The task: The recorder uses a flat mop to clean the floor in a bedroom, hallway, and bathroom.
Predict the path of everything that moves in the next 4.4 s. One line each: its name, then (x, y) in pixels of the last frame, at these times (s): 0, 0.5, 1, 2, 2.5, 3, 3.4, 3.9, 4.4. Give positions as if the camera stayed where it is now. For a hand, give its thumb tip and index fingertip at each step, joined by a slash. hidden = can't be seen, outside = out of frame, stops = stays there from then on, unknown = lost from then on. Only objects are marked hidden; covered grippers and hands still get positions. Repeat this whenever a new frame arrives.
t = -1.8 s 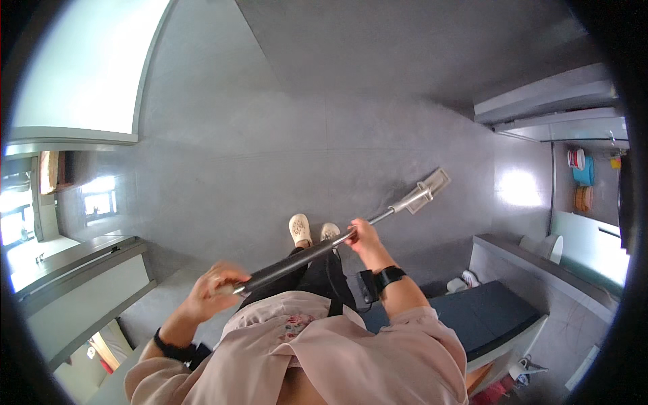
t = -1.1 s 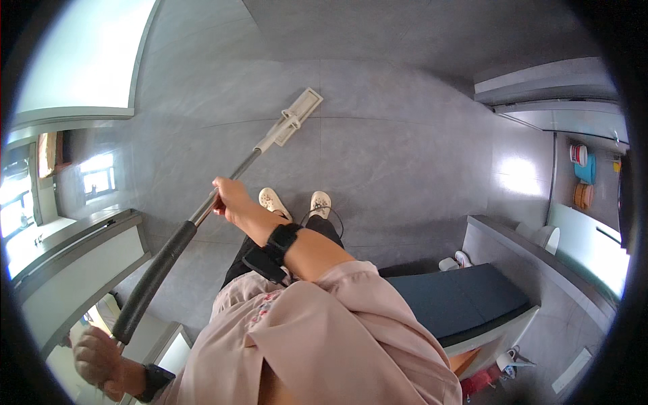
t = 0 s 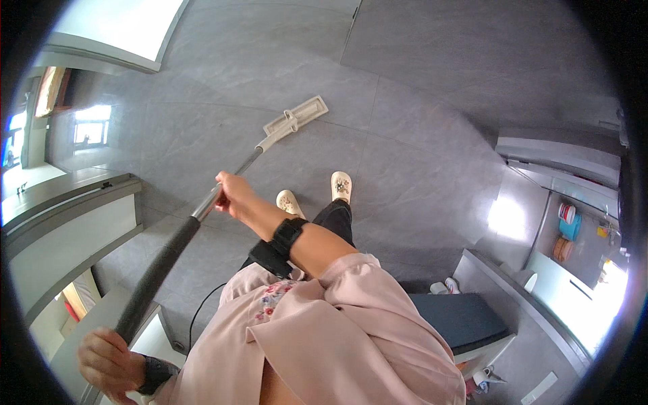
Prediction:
flat mop with a long metal handle: (243, 167) (422, 150) (321, 104) (294, 76) (452, 151) (549, 217) (602, 241) (608, 245) (606, 265)
left hand: (122, 400)/(110, 377) (328, 200)/(345, 199) (105, 290)/(153, 322) (52, 197)/(83, 172) (74, 68)/(190, 44) (592, 186)/(564, 160) unknown
right hand: (218, 179)/(217, 188) (394, 154)/(397, 163) (272, 137)/(274, 144) (407, 207)/(405, 213) (401, 254)/(397, 253) (436, 280)/(434, 280) (436, 274)/(432, 275) (459, 277)/(456, 276) (502, 279)/(500, 279)

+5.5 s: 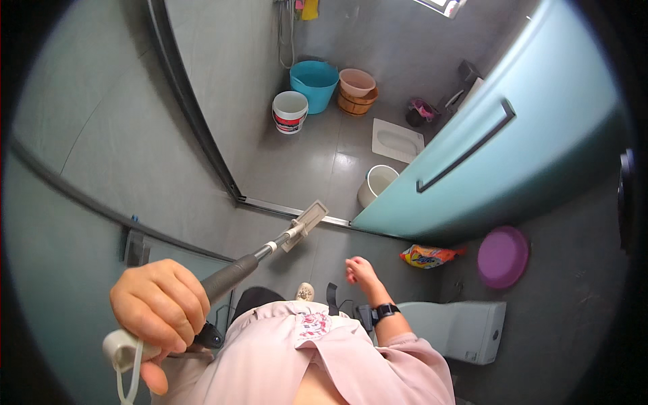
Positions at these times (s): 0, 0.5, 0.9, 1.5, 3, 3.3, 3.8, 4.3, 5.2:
flat mop with a long metal handle: (277, 241) (318, 107) (340, 76) (347, 68) (383, 56) (385, 56) (390, 57) (391, 57) (375, 66)
left hand: (165, 391)/(180, 346) (267, 53)/(274, 77) (310, 33)/(316, 45) (344, 44)/(341, 45) (377, 26)/(372, 28) (371, 23)/(368, 24) (375, 20)/(373, 22) (383, 28)/(380, 27) (344, 18)/(343, 21)
right hand: (347, 260)/(348, 265) (313, 143)/(310, 154) (328, 111)/(327, 113) (335, 94)/(334, 96) (374, 80)/(372, 81) (372, 76)/(371, 77) (376, 78)/(375, 79) (377, 76)/(376, 77) (360, 88)/(357, 88)

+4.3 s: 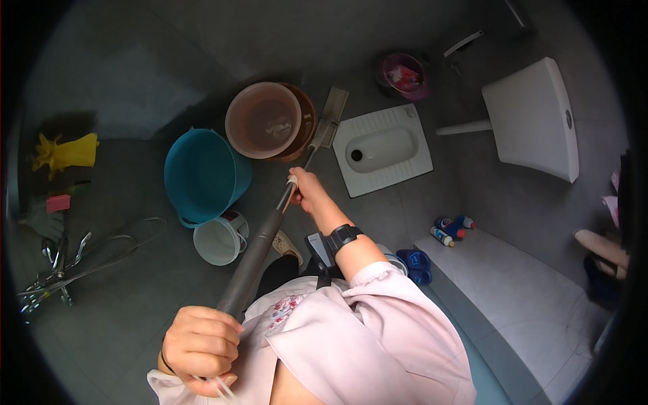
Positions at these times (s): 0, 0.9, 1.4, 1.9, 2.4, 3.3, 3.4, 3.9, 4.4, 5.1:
flat mop with a long metal handle: (302, 167) (291, 287) (352, 304) (420, 276) (356, 284) (267, 306) (276, 323) (277, 389) (250, 395) outside
left hand: (237, 374)/(224, 365) (167, 389)/(169, 382) outside/(234, 399) (340, 365)/(332, 367) (240, 397)/(229, 398) (144, 396)/(135, 386) (148, 402)/(140, 388) unknown
right hand: (293, 169)/(292, 180) (286, 257)/(282, 266) (328, 265)/(323, 270) (394, 243)/(392, 250) (314, 257)/(309, 265) (245, 253)/(242, 263) (259, 262)/(255, 270) (291, 313)/(281, 318) (294, 333)/(278, 330) (346, 368)/(336, 365)

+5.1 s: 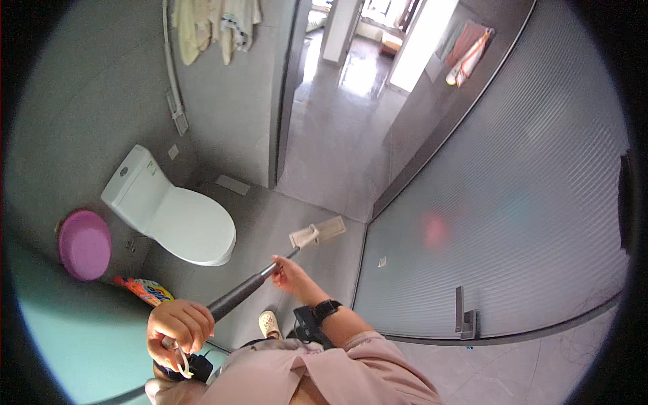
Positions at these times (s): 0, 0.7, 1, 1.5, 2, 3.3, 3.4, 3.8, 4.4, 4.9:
flat mop with a long metal handle: (285, 260) (326, 176) (309, 202) (341, 146) (334, 163) (339, 133) (340, 132) (350, 116) (367, 101) (357, 111)
left hand: (181, 373)/(182, 353) (295, 191)/(299, 173) (267, 238)/(256, 233) (325, 154)/(319, 152) (297, 138)/(290, 141) (330, 110)/(326, 115) (330, 110)/(326, 114) (343, 102)/(340, 105) (369, 96)/(365, 99) (348, 77)/(344, 81)
right hand: (273, 257)/(276, 268) (302, 197)/(301, 199) (292, 214)/(289, 217) (327, 159)/(325, 162) (320, 164)/(317, 168) (330, 133)/(327, 136) (330, 133)/(328, 136) (339, 124)/(337, 126) (359, 110)/(359, 112) (345, 116)/(343, 118)

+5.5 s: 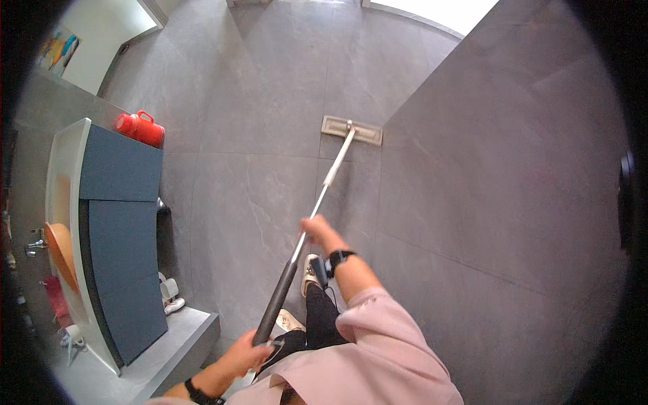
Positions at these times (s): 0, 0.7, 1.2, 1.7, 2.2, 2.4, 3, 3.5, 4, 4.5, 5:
flat mop with a long metal handle: (315, 212) (287, 205) (312, 116) (339, 91) (357, 74) (344, 85) (190, 165) (244, 122) (329, 70) (250, 61) (165, 127)
left hand: (272, 351)/(271, 344) (197, 353)/(202, 345) (228, 190)/(229, 191) (299, 124)/(295, 129) (341, 91)/(342, 97) (308, 105)/(314, 112) (142, 294)/(155, 301) (97, 222)/(101, 218) (247, 78)/(252, 79) (106, 119)/(106, 120) (29, 194)/(26, 206)
right hand: (303, 225)/(303, 230) (263, 234)/(266, 237) (290, 145)/(294, 146) (321, 114)/(324, 116) (344, 96)/(345, 101) (330, 110)/(329, 114) (189, 214)/(195, 214) (227, 160)/(235, 161) (321, 100)/(323, 103) (249, 102)/(247, 106) (156, 159)/(157, 162)

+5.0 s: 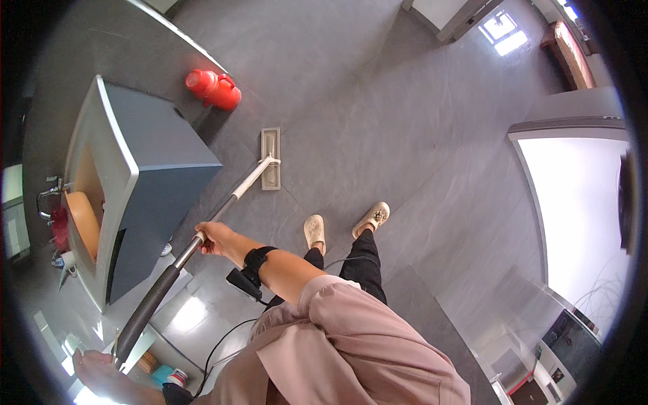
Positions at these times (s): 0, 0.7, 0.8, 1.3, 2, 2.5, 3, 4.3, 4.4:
flat mop with a long metal handle: (217, 217) (416, 172) (446, 179) (459, 151) (421, 53) (496, 152) (479, 126) (461, 35) (479, 50)
left hand: (82, 356)/(76, 347) (210, 101)/(213, 92) (317, 78)/(320, 75) (320, 33)/(311, 22) unknown
right hand: (197, 227)/(197, 232) (379, 167)/(371, 175) (407, 173)/(401, 179) (413, 155)/(407, 160) (376, 46)/(372, 50) (461, 146)/(458, 150) (445, 110)/(440, 114) (429, 21)/(427, 23) (448, 37)/(446, 40)

